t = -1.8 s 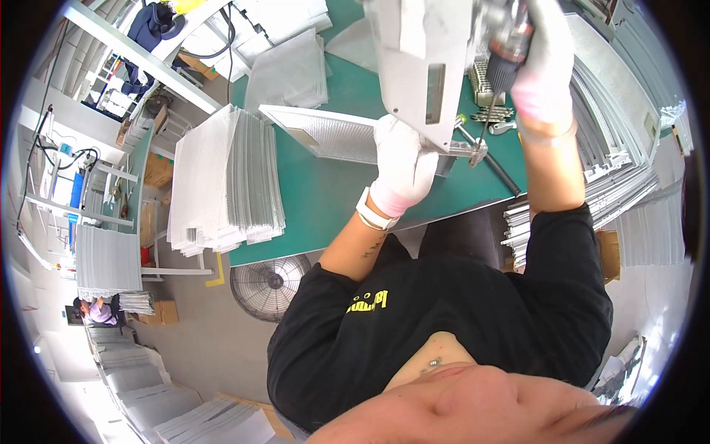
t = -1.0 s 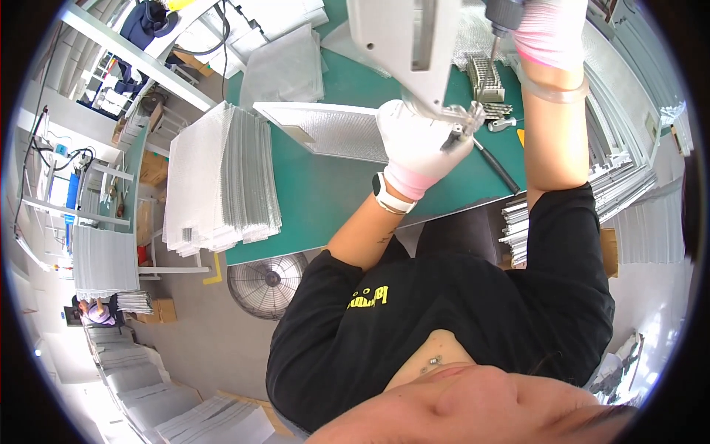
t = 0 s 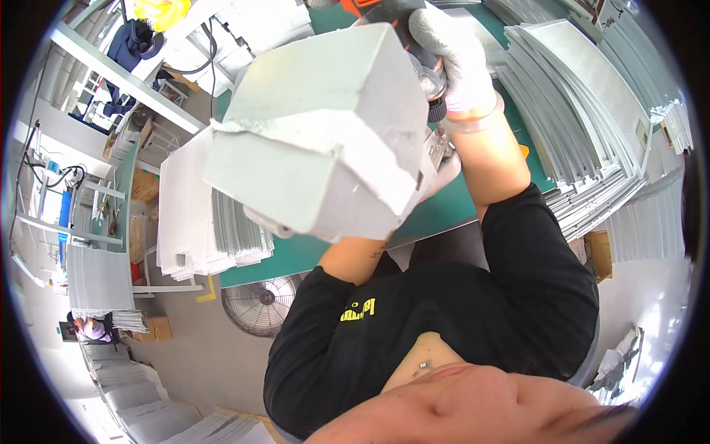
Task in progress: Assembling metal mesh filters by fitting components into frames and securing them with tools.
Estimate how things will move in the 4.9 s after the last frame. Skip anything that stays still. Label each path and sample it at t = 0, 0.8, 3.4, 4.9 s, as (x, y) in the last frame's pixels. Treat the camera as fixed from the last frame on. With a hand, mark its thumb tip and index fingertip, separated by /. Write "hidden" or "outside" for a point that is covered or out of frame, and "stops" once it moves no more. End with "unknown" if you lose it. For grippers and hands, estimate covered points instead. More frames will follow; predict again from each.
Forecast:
framed metal mesh filter: (338, 153) (335, 156) (461, 260) (374, 194)
power screwdriver with gray screw feeder: (361, 111) (392, 45) (392, 177) hidden
left hand: (449, 150)/(436, 152) (442, 147)/(437, 135) (435, 261)/(429, 236) (324, 161)/(318, 149)
right hand: (438, 3)/outside outside (439, 154)/(367, 122) (500, 74)/(498, 52)

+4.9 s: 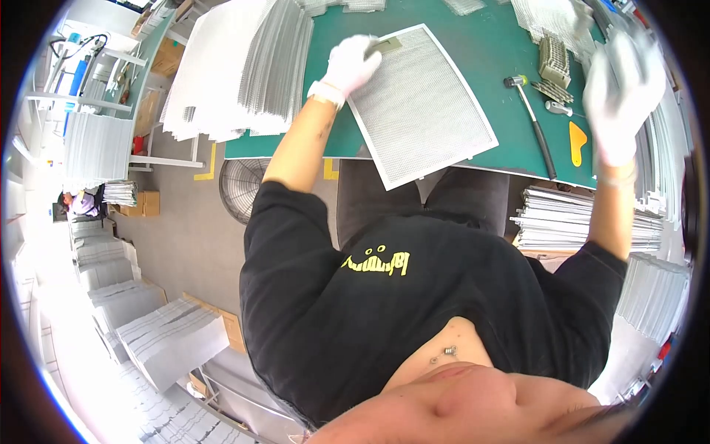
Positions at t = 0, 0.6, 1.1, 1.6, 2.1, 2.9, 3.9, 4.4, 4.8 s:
framed metal mesh filter: (422, 107) (406, 90) (406, 58) (413, 54) (392, 41) (369, 43) (454, 133) (496, 128) (512, 130)
small mallet with black handle: (534, 122) (542, 106) (556, 128) (510, 114) (666, 128) (561, 119) hidden hidden hidden
left hand: (379, 54)/(376, 41) (383, 141)/(397, 128) (485, 63)/(486, 46) (499, 60)/(502, 46) (518, 47)/(506, 30) (473, 78)/(449, 56) (295, 46)/(354, 37) (405, 72)/(413, 48) (400, 65)/(408, 33)
right hand: (606, 45)/(614, 26) (544, 130)/(548, 109) (538, 155)/(557, 124) (481, 143)/(511, 109) (635, 145)/(668, 111) (564, 145)/(565, 106) (555, 161)/(549, 148) (581, 176)/(578, 162) (596, 189)/(595, 173)

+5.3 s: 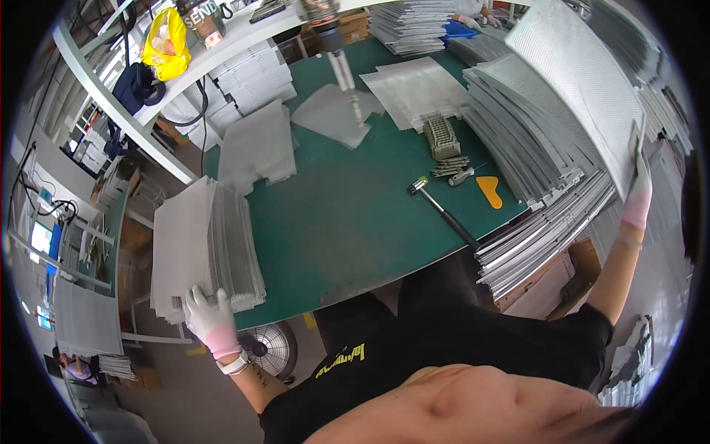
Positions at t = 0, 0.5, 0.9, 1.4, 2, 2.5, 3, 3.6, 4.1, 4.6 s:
framed metal mesh filter: (586, 89) (551, 104) (543, 99) stops
notched silver mesh sheet: (182, 244) (182, 244) (184, 247) (286, 214) (322, 228) (322, 228) (322, 228) hidden hidden hidden
notched fine gray mesh sheet: (257, 147) (257, 147) (257, 147) (257, 147) (257, 147) (244, 133) (344, 236) (332, 229) (335, 231) (341, 227)
left hand: (218, 293)/(194, 287) (208, 307)/(194, 291) (190, 310)/(182, 297) (370, 281)/(352, 256) (339, 254)/(318, 231) (341, 250)/(319, 227) (313, 268)/(279, 255) (319, 276)/(296, 262) (317, 278)/(294, 259) unknown
right hand: (639, 155)/(633, 144) (614, 133)/(611, 134) (632, 150)/(635, 138) (437, 212)/(428, 196) (292, 136)/(300, 118) (278, 101)/(265, 87) (382, 233)/(375, 217) (376, 240)/(370, 223) (377, 239)/(373, 224) (356, 140)/(365, 123)

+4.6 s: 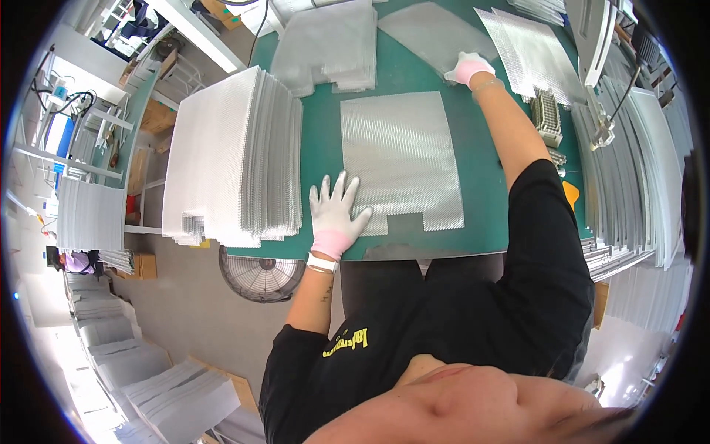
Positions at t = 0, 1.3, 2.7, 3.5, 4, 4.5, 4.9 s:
right hand: (450, 75)/(464, 60) (440, 73)/(458, 59) (468, 64)/(472, 63) (445, 40)/(463, 37) (504, 70)/(503, 54) (509, 66)/(510, 61) (461, 63)/(469, 54)

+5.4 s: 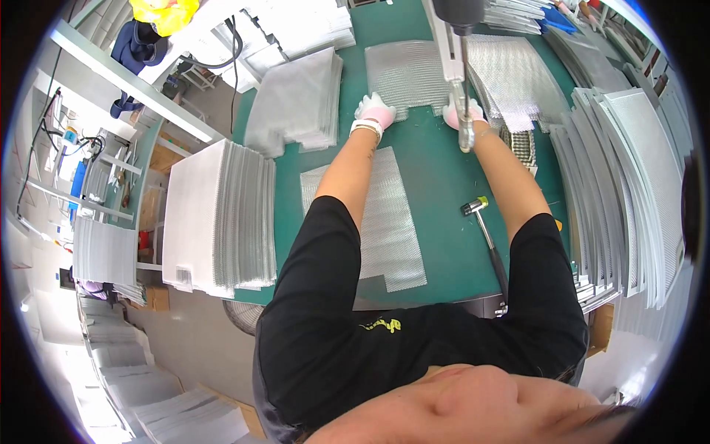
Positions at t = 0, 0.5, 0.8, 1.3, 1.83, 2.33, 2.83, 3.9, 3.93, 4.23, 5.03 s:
notched coarse mesh sheet: (408, 75) (389, 58) (394, 61) (352, 223) (357, 221) (360, 220) (361, 223) hidden hidden hidden hidden
notched fine gray mesh sheet: (295, 100) (295, 100) (295, 100) (295, 100) (295, 100) (295, 100) (292, 108) (355, 221) (356, 223) (360, 223) (371, 219)
left hand: (392, 108)/(376, 96) (367, 84)/(348, 72) (363, 84)/(352, 74) (332, 269)/(302, 247) (339, 263)/(311, 243) (338, 263)/(310, 239) (349, 260)/(338, 242) (332, 260)/(309, 238) (333, 260)/(310, 238) (336, 260)/(313, 238) (345, 265)/(333, 234)
right hand: (452, 103)/(454, 99) (435, 57)/(443, 36) (454, 81)/(461, 52) (420, 265)/(424, 238) (413, 260)/(418, 235) (413, 256)/(418, 231) (321, 108)/(338, 105) (422, 259)/(429, 228) (421, 258)/(427, 228) (419, 260)/(421, 236) (508, 88)/(545, 89)

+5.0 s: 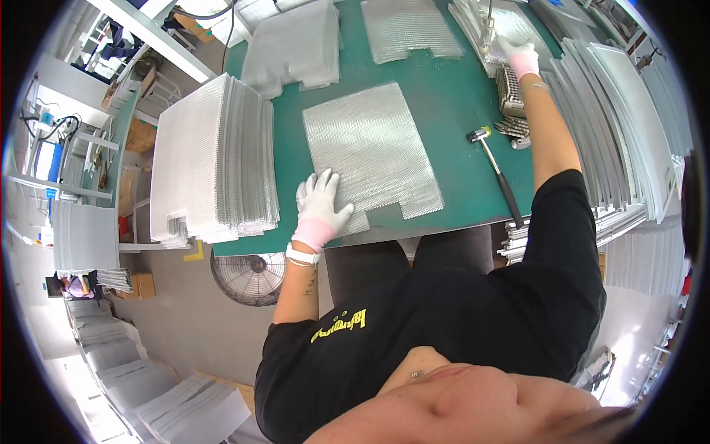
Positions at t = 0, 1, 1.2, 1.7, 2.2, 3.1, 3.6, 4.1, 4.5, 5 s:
notched silver mesh sheet: (505, 31) (351, 148) (356, 153) (362, 156) (378, 176) (382, 177) (377, 182) (378, 189) (375, 186) (379, 180)
gray plastic latch: hidden hidden hidden hidden hidden (532, 103) (405, 245) (409, 249) (403, 255) (411, 245)
left hand: (348, 206)/(333, 175) (346, 197)/(307, 168) (356, 196)/(321, 167) (359, 196)/(326, 166) (363, 217)/(347, 181) (369, 236)/(379, 236) (372, 239)/(381, 235) (384, 249)/(393, 248) (394, 252)/(402, 259) (399, 264)/(404, 245)
right hand: (495, 38)/(529, 42) (426, 178)/(448, 124) (418, 179)/(435, 133) (420, 177)/(428, 151) (516, 127)/(516, 110) (528, 103)/(532, 88) (417, 237)/(413, 236) (409, 245)/(411, 238) (426, 230)/(422, 237) (409, 251)/(398, 256)

